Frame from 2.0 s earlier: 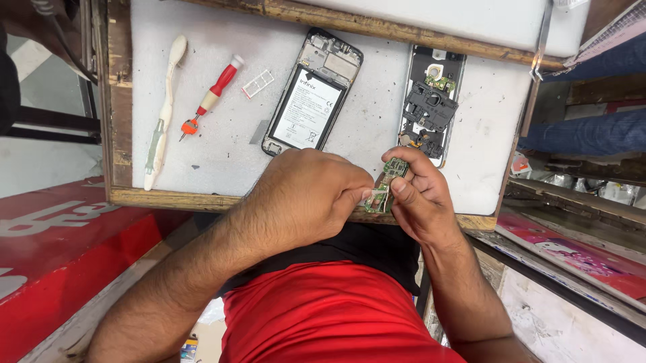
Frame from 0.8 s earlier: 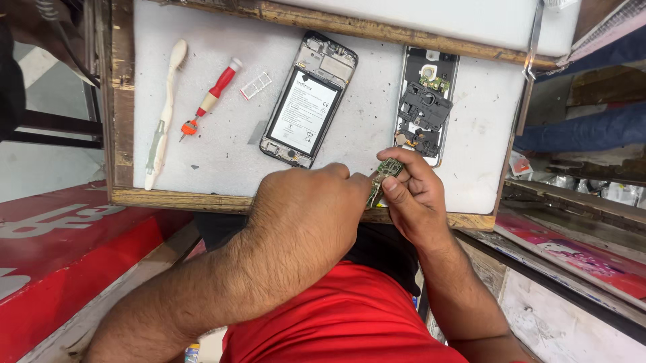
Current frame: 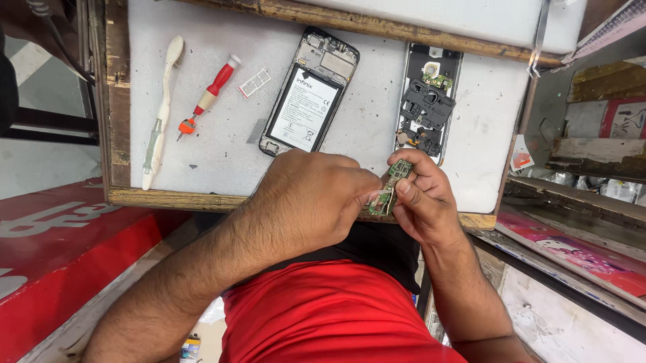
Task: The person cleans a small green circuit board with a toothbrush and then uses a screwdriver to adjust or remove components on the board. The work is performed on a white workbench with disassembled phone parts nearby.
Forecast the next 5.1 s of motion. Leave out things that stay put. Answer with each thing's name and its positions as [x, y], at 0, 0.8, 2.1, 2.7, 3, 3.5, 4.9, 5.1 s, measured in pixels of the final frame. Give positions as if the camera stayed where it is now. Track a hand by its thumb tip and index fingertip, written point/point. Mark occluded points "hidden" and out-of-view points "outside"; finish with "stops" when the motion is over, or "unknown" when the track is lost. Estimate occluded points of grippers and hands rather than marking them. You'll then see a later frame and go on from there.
small green circuit board: [389, 188] [395, 177] [389, 189] [391, 194] [395, 181] [426, 175] [382, 182] [375, 177]
metal tweezers: hidden [350, 198] hidden hidden hidden [370, 206] [341, 188] [337, 188]
left hand: [365, 198]/[371, 190] [357, 206]/[361, 190] [355, 203]/[367, 188] [365, 209]/[377, 196] [358, 205]/[364, 193] [361, 216]/[358, 203] [357, 190]/[354, 174] [357, 190]/[353, 175]
right hand: [402, 182]/[392, 159] [403, 181]/[413, 163] [400, 186]/[393, 168] [406, 188]/[394, 174] [401, 182]/[396, 165] [433, 178]/[432, 157] [387, 196]/[396, 175] [379, 193]/[388, 175]

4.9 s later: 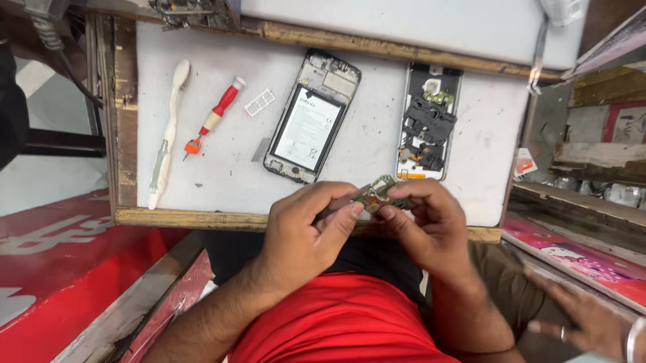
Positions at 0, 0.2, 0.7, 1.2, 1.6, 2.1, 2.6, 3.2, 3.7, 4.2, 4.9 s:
small green circuit board: [382, 196] [375, 192] [364, 192] [358, 188] [358, 187] [358, 188] [360, 187] [361, 187] [358, 188] [357, 184] [357, 183]
metal tweezers: [341, 203] [338, 203] [326, 193] [267, 161] [215, 132] [201, 153] stops
left hand: [357, 207]/[354, 191] [357, 206]/[352, 191] [311, 207]/[318, 187] [276, 189]/[284, 170] [219, 153]/[219, 134] [269, 174]/[270, 152] [329, 201]/[335, 183] [329, 197]/[338, 185] [327, 200]/[335, 186] [329, 208]/[331, 194] [331, 202]/[330, 194]
right hand: [387, 209]/[395, 189] [379, 208]/[388, 190] [378, 198]/[371, 194] [369, 195]/[361, 191] [371, 195]/[362, 192] [369, 194]/[362, 192] [367, 190]/[363, 191] [371, 191]/[365, 193] [371, 194]/[364, 193] [369, 190]/[360, 189] [368, 192]/[359, 191]

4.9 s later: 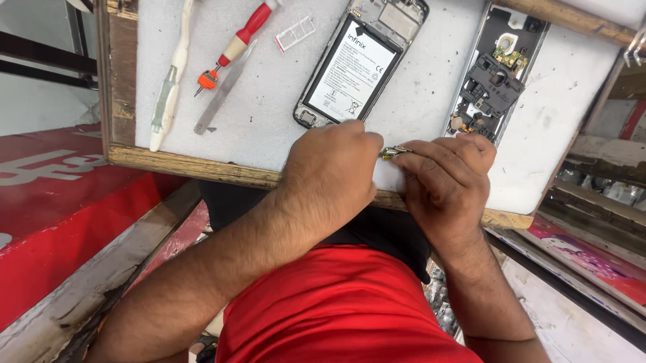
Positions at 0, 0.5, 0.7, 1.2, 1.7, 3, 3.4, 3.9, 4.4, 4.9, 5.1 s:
small green circuit board: [397, 151] [398, 152] [400, 157] [443, 180] [453, 199] [456, 218] [453, 217] [460, 232] [476, 215] [485, 223] [487, 224]
small flat grey blade: hidden hidden hidden [414, 179] hidden hidden hidden hidden [457, 219] hidden hidden
left hand: [364, 169]/[364, 160] [350, 176]/[358, 159] [364, 180]/[364, 163] [405, 190]/[404, 174] [410, 212]/[421, 187] [413, 213]/[430, 195] [418, 208]/[428, 202] [425, 225]/[425, 221] [436, 225]/[443, 204] [445, 233]/[468, 209] [449, 237]/[465, 214]
right hand: [406, 163]/[400, 160] [402, 160]/[401, 160] [402, 161]/[404, 165] [437, 193]/[461, 166] [438, 211]/[460, 185] [436, 222]/[478, 215] [439, 224]/[475, 223] [449, 236]/[496, 228] [458, 226]/[509, 211] [463, 229]/[522, 223] [463, 232]/[522, 224]

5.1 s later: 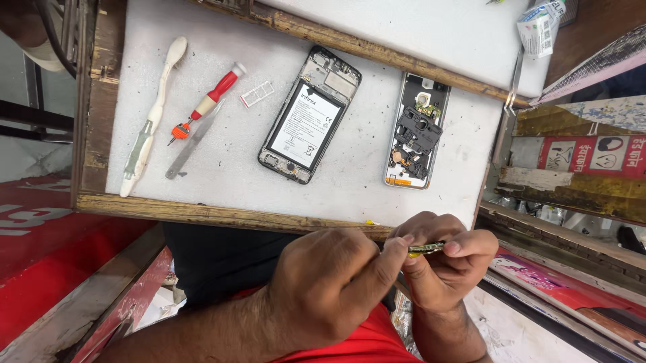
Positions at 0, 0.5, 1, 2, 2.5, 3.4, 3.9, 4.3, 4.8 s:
small green circuit board: [426, 248] [422, 245] [420, 245] [434, 249] [424, 244] [426, 233] [420, 235] [419, 234] [373, 180]
small flat grey blade: hidden hidden hidden hidden hidden hidden hidden [397, 241] [361, 184]
left hand: [391, 262]/[400, 241] [384, 256]/[397, 235] [383, 259]/[397, 241] [388, 267]/[394, 255] [391, 258]/[396, 242] [389, 251]/[390, 236] [382, 250]/[389, 236] [388, 239]/[383, 241] [346, 186]/[346, 183]
right hand: [408, 257]/[452, 246] [404, 255]/[445, 240] [406, 255]/[448, 246] [415, 258]/[460, 234] [411, 254]/[445, 235] [409, 247]/[440, 222] [403, 246]/[437, 227] [402, 247]/[433, 224] [354, 192]/[378, 179]

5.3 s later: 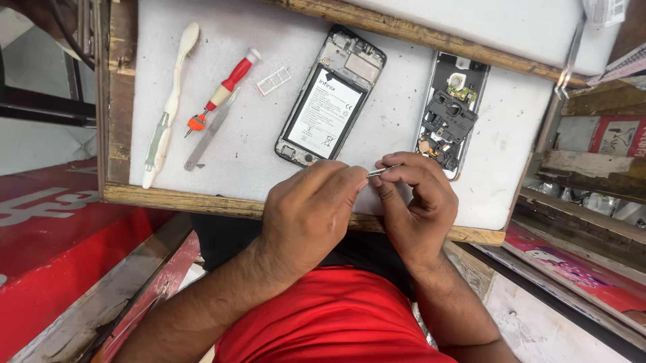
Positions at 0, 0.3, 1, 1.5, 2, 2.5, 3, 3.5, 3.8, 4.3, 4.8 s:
small flat grey blade: [374, 173] [376, 173] [372, 180] [377, 176] [376, 179] [374, 180] [374, 181] [374, 180] [368, 179] [361, 173] [372, 169]
left hand: [360, 181]/[359, 171] [357, 181]/[358, 172] [364, 184]/[358, 185] [368, 181]/[360, 178] [363, 180]/[359, 184] [367, 185]/[358, 182] [365, 184]/[359, 184] [362, 182]/[359, 186] [358, 186]/[351, 185] [346, 176]/[339, 175] [364, 172]/[357, 175]

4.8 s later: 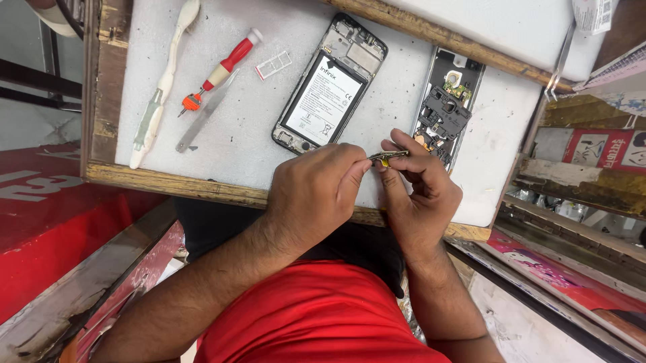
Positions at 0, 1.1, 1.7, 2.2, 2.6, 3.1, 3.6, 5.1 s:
small green circuit board: [390, 155] [383, 155] [392, 161] [398, 161] [403, 159] [396, 178] [383, 191] [387, 187]
small flat grey blade: [374, 157] [368, 158] [375, 163] [369, 164] hidden hidden hidden [357, 162]
left hand: [367, 160]/[359, 163] [359, 157]/[352, 154] [361, 162]/[359, 166] [358, 166]/[347, 169] [351, 175]/[360, 148] [391, 219]/[411, 144] [391, 230]/[402, 160] [373, 202]/[364, 199]
right hand: [386, 166]/[394, 161] [388, 163]/[394, 160] [387, 165]/[393, 164] [395, 165]/[401, 161] [417, 156]/[423, 151] [430, 181]/[422, 177] [391, 209]/[395, 205] [380, 211]/[393, 206]

